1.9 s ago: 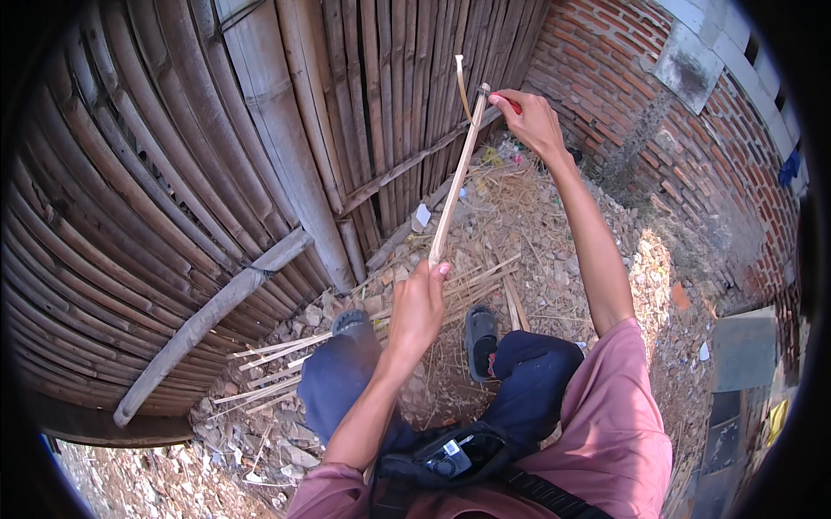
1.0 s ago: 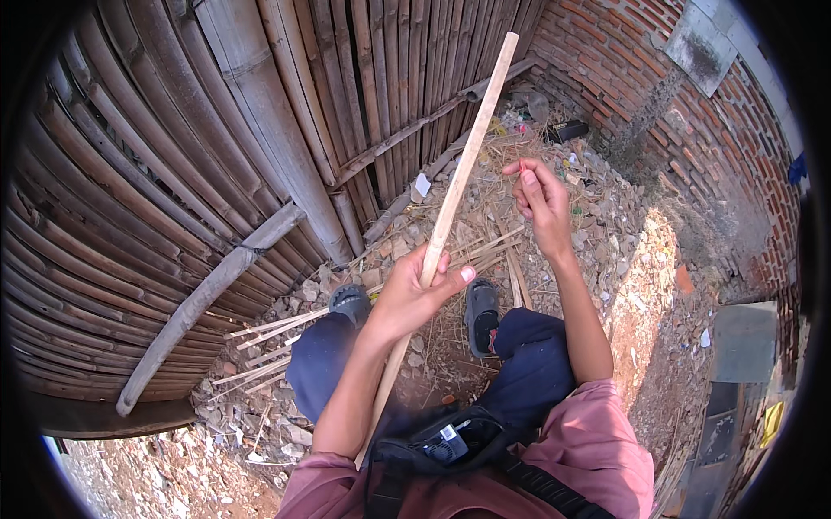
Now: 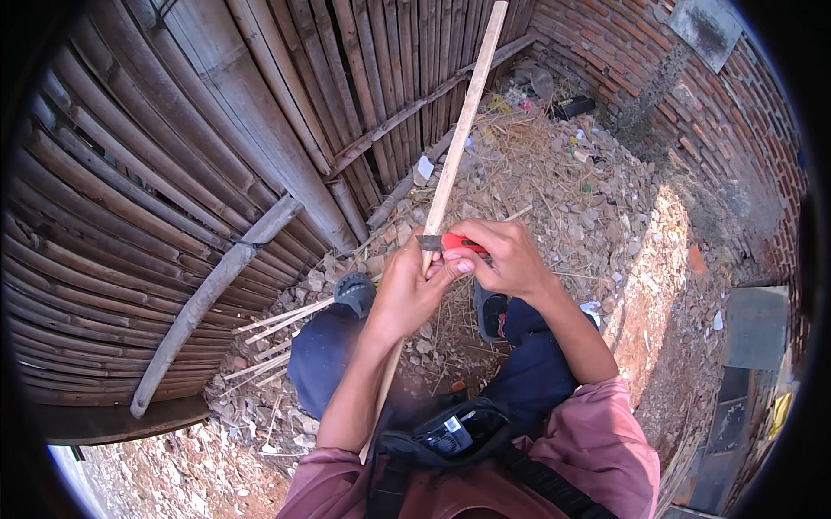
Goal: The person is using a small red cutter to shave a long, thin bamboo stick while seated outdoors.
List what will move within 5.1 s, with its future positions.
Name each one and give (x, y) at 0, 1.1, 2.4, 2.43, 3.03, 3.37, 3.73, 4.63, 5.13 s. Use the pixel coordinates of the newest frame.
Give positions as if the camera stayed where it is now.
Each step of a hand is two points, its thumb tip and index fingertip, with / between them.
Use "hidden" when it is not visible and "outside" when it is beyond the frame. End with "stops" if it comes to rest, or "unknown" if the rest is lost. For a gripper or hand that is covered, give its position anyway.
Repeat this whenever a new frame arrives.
small red cutter: (461, 244) (463, 235) (460, 224) (461, 224) (462, 234) (460, 239) (459, 240) (456, 229) (473, 185)
left hand: (473, 262)/(442, 251) (465, 248)/(444, 259) (456, 239)/(439, 272) (456, 239)/(439, 272) (463, 251)/(442, 242) (464, 253)/(442, 248) (461, 251)/(442, 250) (454, 236)/(438, 239) (455, 240)/(440, 253)
right hand: (457, 253)/(453, 237) (455, 243)/(452, 227) (454, 230)/(454, 216) (455, 229)/(454, 215) (454, 242)/(454, 223) (459, 249)/(454, 231) (459, 249)/(454, 231) (453, 237)/(453, 220) (462, 185)/(471, 175)

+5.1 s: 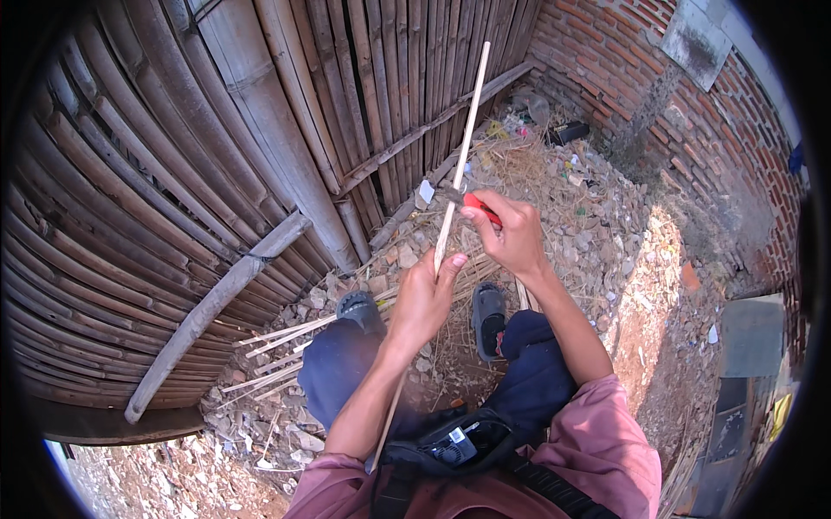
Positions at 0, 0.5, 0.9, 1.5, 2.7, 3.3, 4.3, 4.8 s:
small red cutter: (479, 206) (521, 98) (549, 112) (479, 255) (466, 242) (561, 151) (473, 250) (470, 251)
left hand: (462, 256)/(446, 269) (471, 261)/(454, 280) (464, 257)/(449, 271) (490, 292)/(456, 283) (466, 257)/(437, 285) (471, 259)/(440, 285) (466, 261)/(453, 256) (464, 257)/(452, 272)
right hand: (469, 206)/(476, 197) (508, 91)/(512, 94) (535, 99)/(547, 116) (466, 265)/(470, 246) (463, 250)/(463, 237) (555, 152)/(552, 157) (469, 258)/(472, 245) (470, 262)/(470, 246)

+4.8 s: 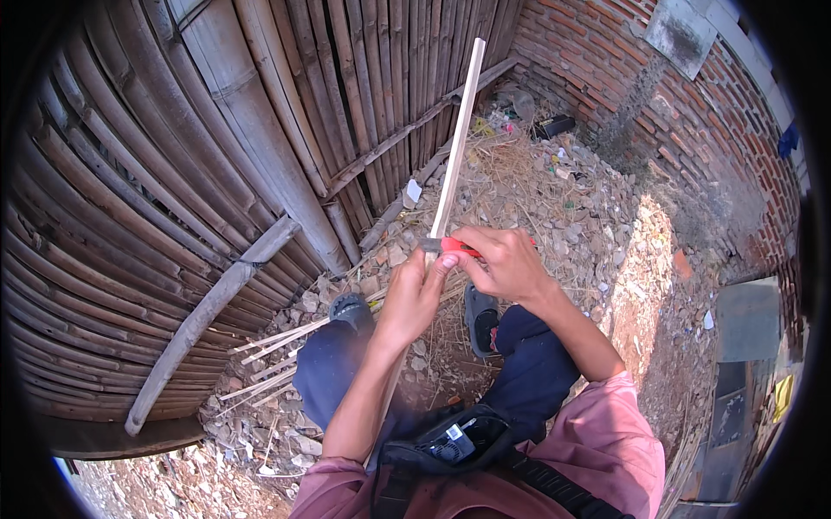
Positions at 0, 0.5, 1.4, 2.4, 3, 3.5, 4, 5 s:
long thin bamboo stick: (436, 236) (428, 243) (433, 238) (426, 242) (431, 245) (415, 247) (426, 234) (448, 244)
small red cutter: (458, 247) (454, 236) (534, 139) (462, 217) (486, 118) (476, 68) (543, 140) (508, 208)
left hand: (452, 253)/(441, 269) (443, 244)/(439, 255) (452, 250)/(439, 280) (446, 248)/(434, 265) (450, 260)/(434, 281) (435, 252)/(421, 275) (417, 240)/(429, 258) (454, 266)/(453, 261)
right hand: (459, 257)/(458, 242) (454, 244)/(453, 231) (518, 135)/(519, 135) (453, 226)/(456, 211) (473, 118)/(477, 118) (464, 62)/(470, 67) (533, 115)/(524, 125) (501, 195)/(479, 187)

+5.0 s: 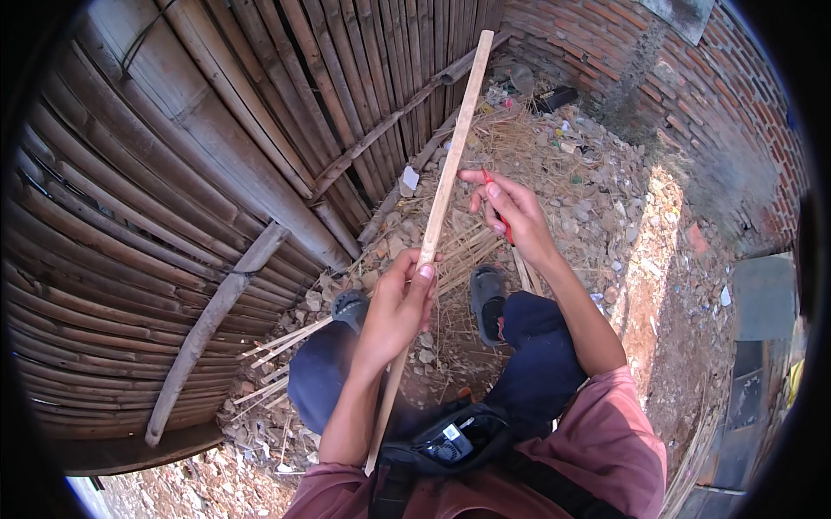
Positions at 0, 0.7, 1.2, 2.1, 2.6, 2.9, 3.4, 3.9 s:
small red cutter: (495, 199) (453, 265) (451, 271) (460, 257) (454, 266) (452, 266) (451, 264) (447, 261)
left hand: (437, 268)/(438, 261) (446, 279)/(423, 250) (447, 279)/(421, 243) (448, 276)/(428, 237) (452, 275)/(431, 234) (446, 274)/(430, 238) (440, 269)/(436, 253) (432, 262)/(426, 248)
right hand: (485, 186)/(462, 177) (447, 280)/(440, 254) (445, 286)/(436, 257) (451, 268)/(445, 236) (448, 279)/(441, 252) (448, 279)/(441, 252) (448, 278)/(440, 250) (442, 276)/(437, 246)

